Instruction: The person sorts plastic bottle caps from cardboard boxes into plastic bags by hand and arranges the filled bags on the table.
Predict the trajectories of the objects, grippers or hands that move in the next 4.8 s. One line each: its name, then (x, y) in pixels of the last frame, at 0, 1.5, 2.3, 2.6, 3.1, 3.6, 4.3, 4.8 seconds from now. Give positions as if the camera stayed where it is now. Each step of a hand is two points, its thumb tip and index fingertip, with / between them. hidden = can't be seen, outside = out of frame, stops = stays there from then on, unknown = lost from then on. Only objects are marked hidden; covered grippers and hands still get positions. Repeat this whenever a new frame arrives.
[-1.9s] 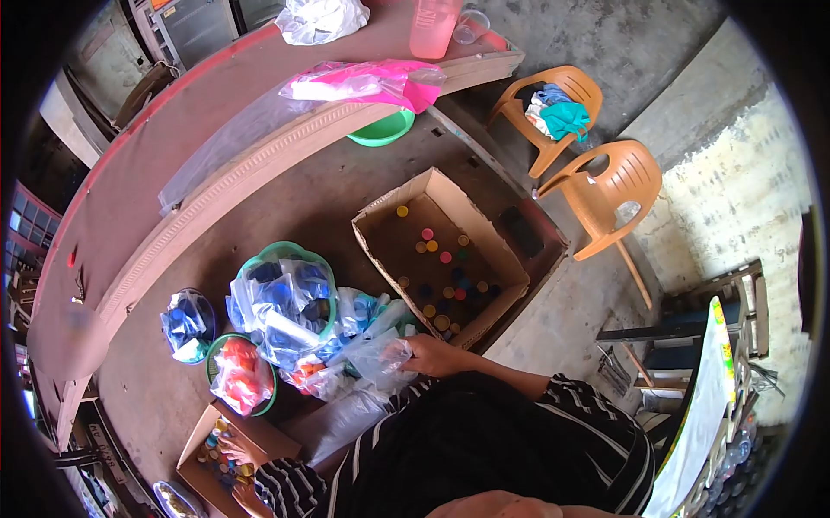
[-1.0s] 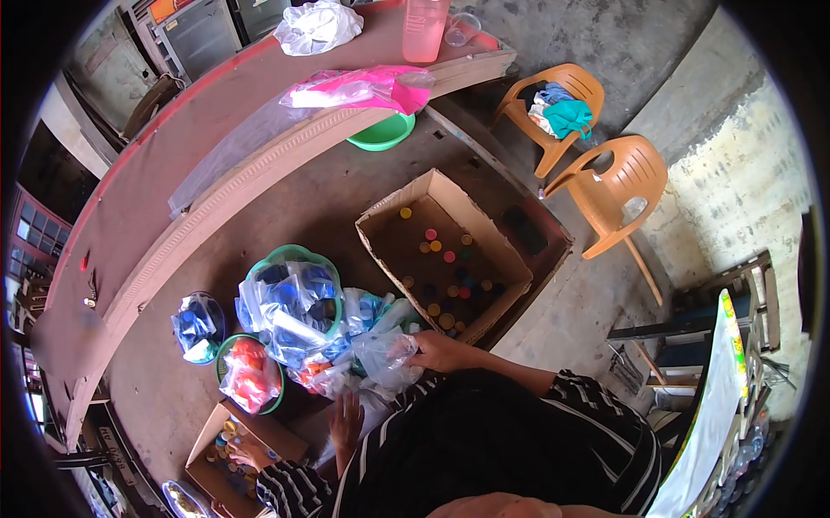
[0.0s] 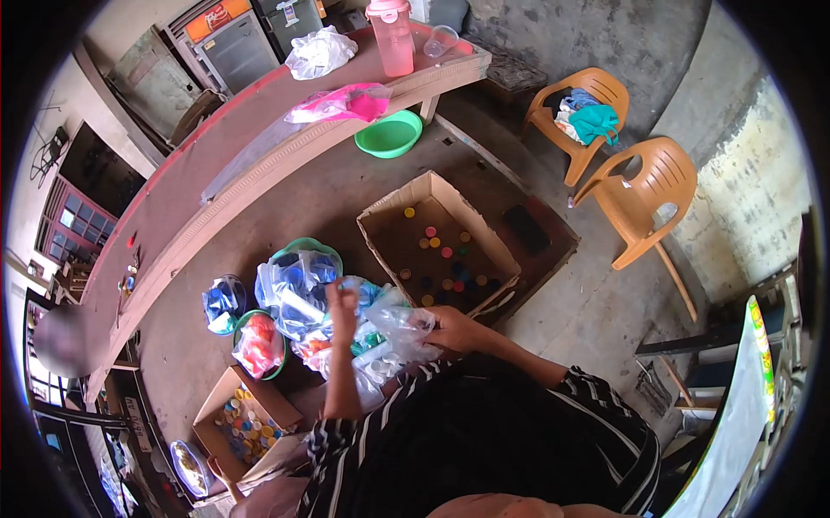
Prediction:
clear plastic bag of white caps: (401, 330) (436, 245) (438, 235) (434, 242) (418, 243) (390, 305) (365, 354) (382, 371)
left hand: (348, 293)/(346, 284) (409, 247)/(408, 243) (420, 238)/(428, 214) (425, 229)/(414, 206) (437, 310)/(426, 289) (377, 347)/(381, 329) (367, 353)/(363, 340) (362, 390)/(377, 373)
right hand: (419, 341)/(409, 328) (457, 295)/(453, 295) (453, 229)/(446, 215) (448, 236)/(450, 227) (422, 212)/(422, 205) (406, 263)/(408, 263) (382, 359)/(380, 352) (408, 382)/(399, 349)

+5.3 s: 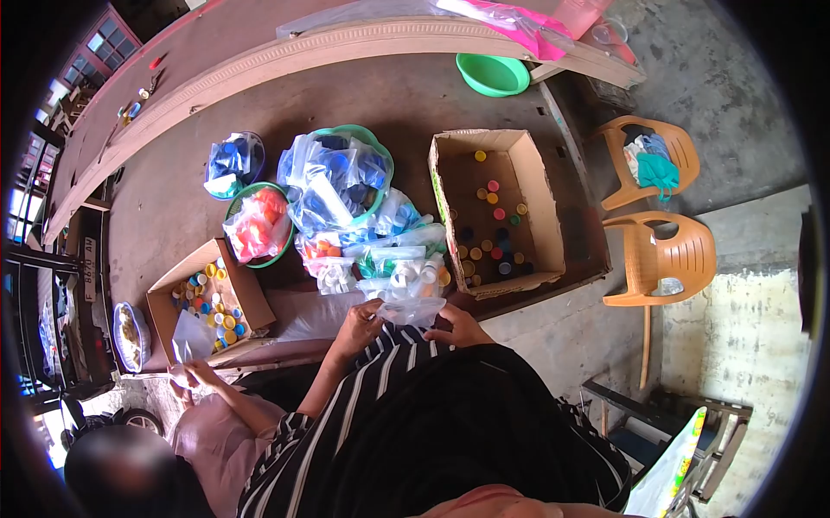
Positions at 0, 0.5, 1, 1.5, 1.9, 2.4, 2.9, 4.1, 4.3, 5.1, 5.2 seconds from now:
clear plastic bag of white caps: (410, 306) (408, 287) (401, 292) (383, 257) (401, 268) (392, 274) (383, 283) (395, 297) stops
left hand: (385, 315)/(395, 312) (388, 297)/(395, 304) (374, 301)/(386, 309) (349, 246)/(365, 257) (371, 274)/(380, 289) (373, 291)/(379, 299) (377, 301)/(362, 282) (379, 280)/(363, 262) (373, 270)/(363, 263) (344, 252)/(333, 245) (346, 255)/(336, 245)
right hand: (427, 328)/(426, 312) (434, 308)/(433, 307) (448, 297)/(445, 286) (396, 280)/(399, 264) (413, 299)/(416, 284) (401, 328)/(397, 282) (401, 309)/(389, 295) (392, 273)/(389, 264) (386, 262)/(386, 252) (393, 228)/(387, 218) (393, 226)/(380, 215)

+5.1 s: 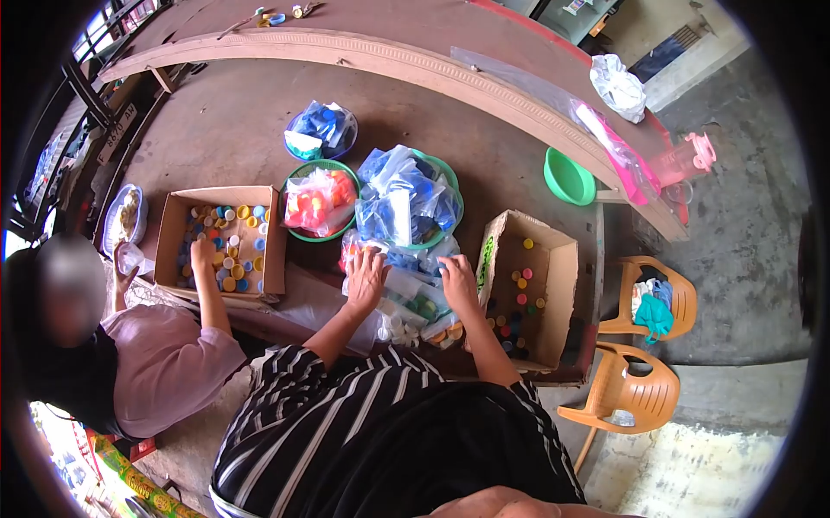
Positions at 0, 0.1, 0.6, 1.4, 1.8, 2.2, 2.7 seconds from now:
clear plastic bag of light blue caps: (440, 255) (440, 255) (448, 260) (443, 287) (463, 282) (460, 302) (484, 292)
left hand: (389, 268)/(384, 258) (390, 272)/(387, 259) (405, 290)/(406, 268) (433, 292)/(428, 278) (451, 287)/(429, 258) (481, 306)/(476, 307) (521, 287)/(517, 292)
right hand: (442, 270)/(441, 259) (442, 268)/(436, 254) (460, 263)/(460, 256) (479, 311)/(484, 298) (502, 303)/(499, 300) (503, 313)/(497, 306) (512, 329)/(518, 323)

